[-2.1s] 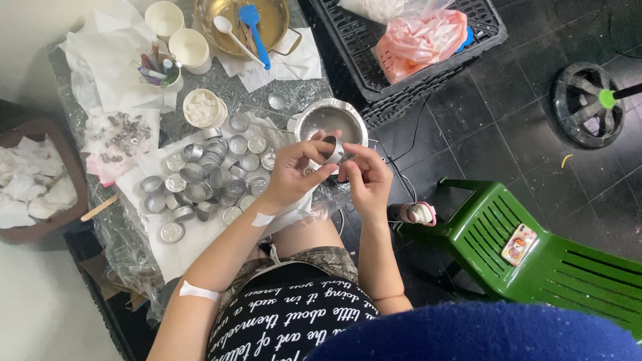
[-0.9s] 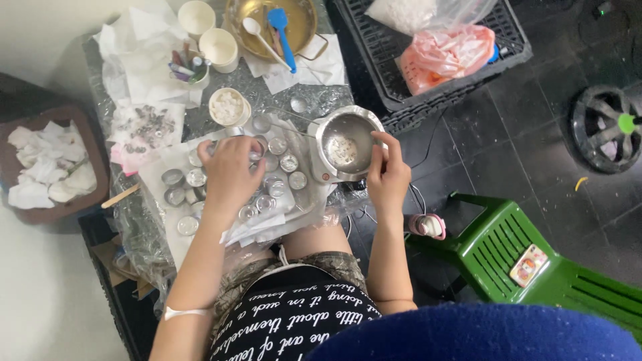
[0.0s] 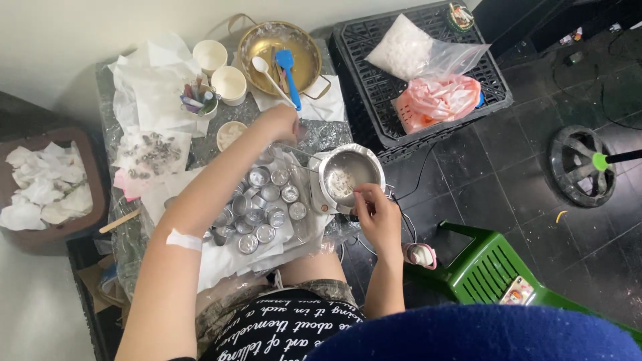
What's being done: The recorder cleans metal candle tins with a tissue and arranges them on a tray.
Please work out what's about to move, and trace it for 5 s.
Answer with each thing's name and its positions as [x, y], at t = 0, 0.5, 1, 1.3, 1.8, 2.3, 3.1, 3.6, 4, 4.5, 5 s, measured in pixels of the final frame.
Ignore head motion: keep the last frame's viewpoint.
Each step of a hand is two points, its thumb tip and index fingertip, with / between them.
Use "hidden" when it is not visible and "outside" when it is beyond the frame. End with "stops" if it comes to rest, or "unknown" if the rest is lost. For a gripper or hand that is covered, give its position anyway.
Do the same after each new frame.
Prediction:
small metal candle tin: [300, 130] [321, 191] [346, 205] [351, 205] [345, 205] [345, 206] [346, 204] [349, 204] [351, 205] [348, 210] [347, 208]
left hand: [293, 141]/[291, 136] [324, 197]/[321, 189] [342, 211]/[334, 205] [344, 209]/[332, 206] [340, 207]/[329, 205] [339, 208]/[332, 210] [333, 206]/[331, 206] [334, 208]/[334, 206] [329, 204]/[336, 195] [318, 198]/[327, 178] [319, 196]/[335, 188]
right hand: [356, 194]/[357, 190] [343, 198]/[344, 193] [350, 213]/[354, 193] [349, 211]/[351, 196] [346, 206]/[345, 196] [347, 207]/[347, 196] [342, 208]/[343, 191] [347, 204]/[343, 195] [350, 204]/[353, 187] [351, 204]/[350, 190] [354, 203]/[356, 190]

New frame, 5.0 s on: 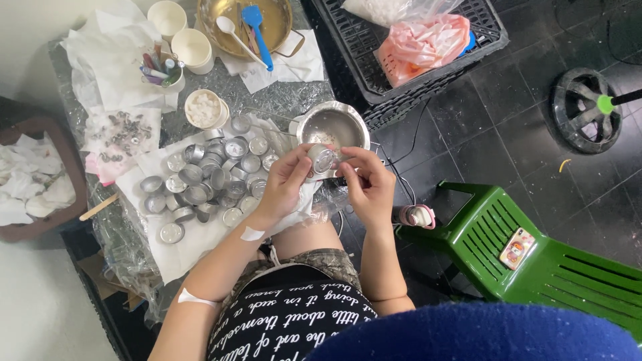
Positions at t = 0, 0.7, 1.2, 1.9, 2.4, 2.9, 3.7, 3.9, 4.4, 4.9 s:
small metal candle tin: [322, 158] [328, 160] [328, 166] [329, 143] [318, 142] [321, 146] [321, 127] [321, 123] [325, 131] [329, 141]
left hand: [306, 158]/[324, 149] [314, 154]/[329, 154] [325, 153]/[333, 162] [327, 131]/[325, 143] [300, 130]/[316, 133] [303, 138]/[311, 143] [312, 135]/[315, 122] [312, 138]/[313, 127] [317, 140]/[316, 136] [323, 151]/[323, 143]
right hand: [344, 164]/[345, 150] [347, 164]/[348, 157] [346, 164]/[343, 158] [366, 146]/[364, 139] [355, 138]/[354, 130] [342, 143]/[340, 129] [347, 145]/[346, 127] [339, 148]/[339, 136] [342, 146]/[343, 139] [345, 148]/[346, 143]

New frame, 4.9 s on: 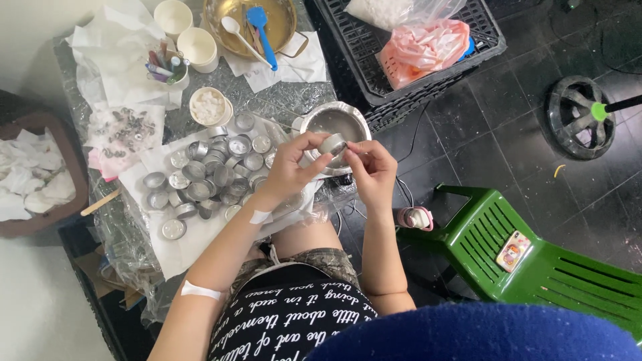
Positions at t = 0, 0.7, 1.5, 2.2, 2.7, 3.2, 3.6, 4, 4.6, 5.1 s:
small metal candle tin: [333, 145] [327, 149] [324, 150] [329, 143] [328, 143] [331, 142] [328, 143] [329, 140] [335, 145] [270, 188]
left hand: [328, 155]/[327, 147] [330, 166]/[323, 154] [330, 167]/[322, 155] [326, 158]/[331, 146] [329, 162]/[327, 154] [328, 161]/[332, 152] [330, 160]/[330, 153] [327, 158]/[329, 148] [327, 156]/[336, 148] [289, 183]/[279, 174]
right hand: [348, 152]/[349, 147] [343, 142]/[353, 143] [344, 145]/[352, 137] [339, 156]/[338, 152] [339, 162]/[339, 154] [340, 163]/[342, 149] [340, 162]/[340, 152] [339, 161]/[338, 149] [348, 151]/[351, 135] [342, 147]/[357, 158]

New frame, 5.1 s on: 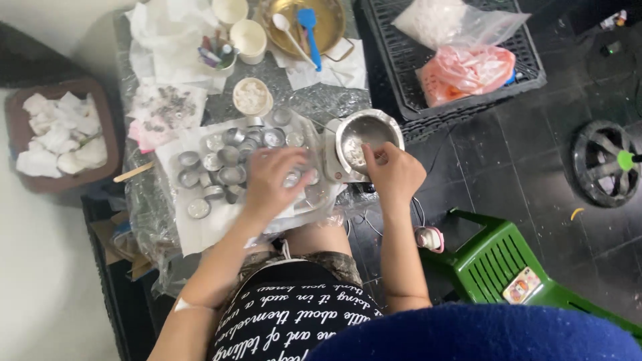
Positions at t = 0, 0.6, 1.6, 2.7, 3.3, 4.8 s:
left hand: [310, 174]/[303, 164] [254, 191]/[234, 162] [247, 200]/[220, 167] [230, 197]/[213, 171] [236, 188]/[238, 181] [230, 192]/[212, 175]
right hand: [365, 145]/[378, 157] [367, 148]/[371, 146] [368, 138]/[372, 133] [381, 144]/[383, 139] [259, 192]/[270, 192] [236, 178]/[243, 166]

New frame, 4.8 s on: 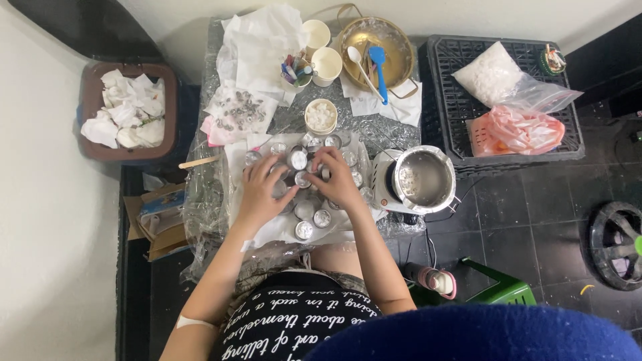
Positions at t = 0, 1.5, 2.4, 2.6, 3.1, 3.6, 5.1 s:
small metal candle tin: hidden [373, 80] [371, 94] stops
left hand: [296, 189]/[286, 169] [319, 210]/[316, 201] [309, 211]/[299, 208] [299, 194]/[289, 189] [315, 200]/[312, 188] [314, 195]/[310, 180] [295, 189]/[293, 184]
right hand: [306, 178]/[317, 169] [381, 65]/[378, 66] [344, 209]/[345, 185] [344, 202]/[346, 186] [333, 196]/[337, 178] [349, 177]/[351, 170] [347, 205]/[357, 198]

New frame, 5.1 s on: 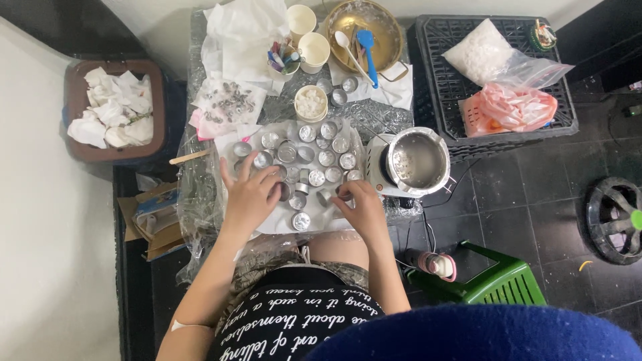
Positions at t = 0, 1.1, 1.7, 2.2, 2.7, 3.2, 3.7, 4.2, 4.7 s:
small metal candle tin: hidden hidden [280, 154] [265, 103] stops
left hand: [279, 187]/[277, 182] [291, 142]/[288, 122] [286, 166]/[281, 148] [288, 175]/[281, 161] [287, 168]/[286, 155] [288, 165]/[283, 162] [297, 144]/[293, 139] [304, 147]/[304, 126] [303, 151]/[307, 134]
right hand: [333, 201]/[342, 193] [338, 187]/[348, 186] [320, 201]/[323, 189] [324, 203]/[328, 184] [312, 210]/[316, 188] [316, 193]/[312, 169] [316, 188]/[322, 176] [322, 182]/[317, 179] [310, 190]/[308, 182]

